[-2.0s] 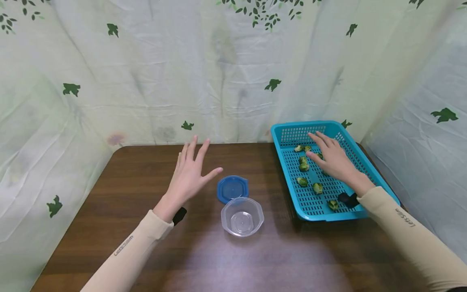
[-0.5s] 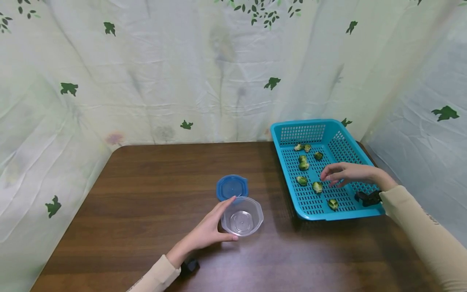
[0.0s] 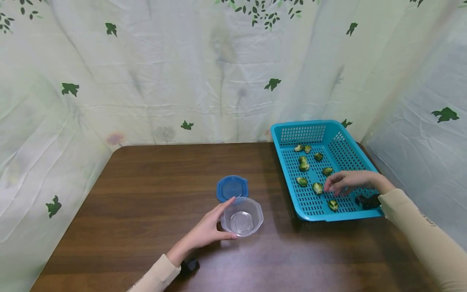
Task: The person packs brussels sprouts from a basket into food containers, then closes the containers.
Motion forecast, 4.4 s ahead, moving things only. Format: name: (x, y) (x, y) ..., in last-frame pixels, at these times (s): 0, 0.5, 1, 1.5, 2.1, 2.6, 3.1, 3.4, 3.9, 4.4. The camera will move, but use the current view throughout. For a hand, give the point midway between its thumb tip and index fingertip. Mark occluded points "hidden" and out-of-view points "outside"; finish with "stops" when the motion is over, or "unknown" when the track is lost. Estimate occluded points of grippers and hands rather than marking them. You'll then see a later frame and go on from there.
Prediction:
brussels sprout: (333, 205) (333, 205) (333, 206) (329, 191) (316, 180) (300, 177) (284, 180) (274, 185) (257, 196) (247, 205)
right hand: (321, 190) (321, 197) (322, 201) (320, 188) (308, 178) (293, 174) (276, 177) (266, 182) (249, 194) (239, 203)

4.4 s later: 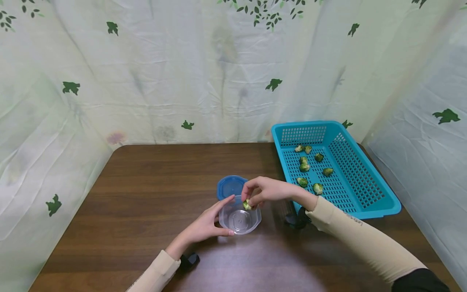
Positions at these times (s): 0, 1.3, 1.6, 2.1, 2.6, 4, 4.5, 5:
brussels sprout: (247, 205) (233, 222) stops
right hand: (239, 203) (244, 197) (252, 188) (268, 176) (284, 170) (310, 176) (311, 182) (310, 185)

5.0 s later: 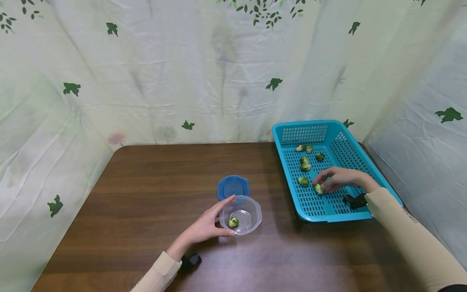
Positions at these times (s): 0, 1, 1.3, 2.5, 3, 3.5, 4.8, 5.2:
brussels sprout: (319, 188) (314, 178) (310, 177) (289, 182) (276, 188) (262, 198) (247, 222) (248, 223)
right hand: (311, 185) (305, 175) (301, 174) (282, 178) (267, 185) (252, 195) (236, 216) (245, 202)

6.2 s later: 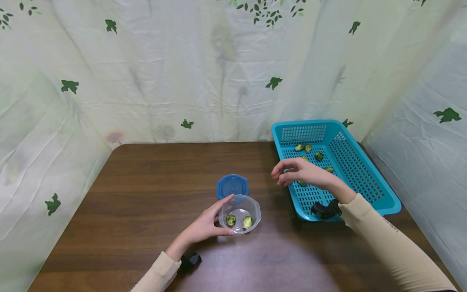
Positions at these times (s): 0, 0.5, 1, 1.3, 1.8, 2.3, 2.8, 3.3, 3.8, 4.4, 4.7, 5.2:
brussels sprout: (302, 183) (302, 183) (302, 183) (302, 183) (302, 183) (302, 183) (303, 183) (303, 179) (304, 173) (300, 171) (295, 170) (285, 175)
right hand: (269, 176) (285, 167) (294, 166) (296, 168) (297, 170) (296, 176) (295, 180) (296, 176) (297, 171) (293, 168) (290, 168) (280, 172)

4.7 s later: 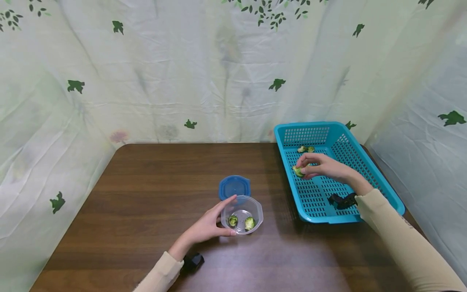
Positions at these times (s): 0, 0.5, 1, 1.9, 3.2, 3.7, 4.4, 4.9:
brussels sprout: (298, 171) (288, 175) (278, 182) (259, 196) (244, 212) stops
right hand: (292, 169) (283, 173) (272, 179) (252, 194) (247, 203) (254, 191) (272, 172) (288, 163)

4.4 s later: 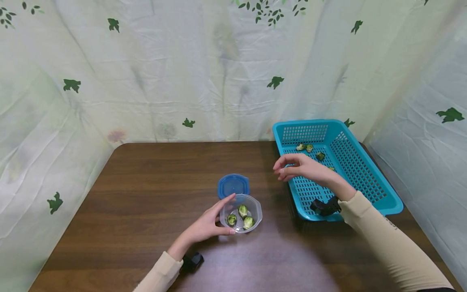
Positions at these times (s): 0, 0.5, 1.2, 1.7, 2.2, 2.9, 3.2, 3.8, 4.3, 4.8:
brussels sprout: (331, 169) (331, 169) (331, 169) (331, 169) (331, 169) (331, 169) (326, 172) (319, 169) (312, 167) (306, 165)
right hand: (270, 171) (287, 162) (308, 157) (317, 158) (320, 161) (320, 163) (317, 167) (311, 167) (304, 165) (298, 164)

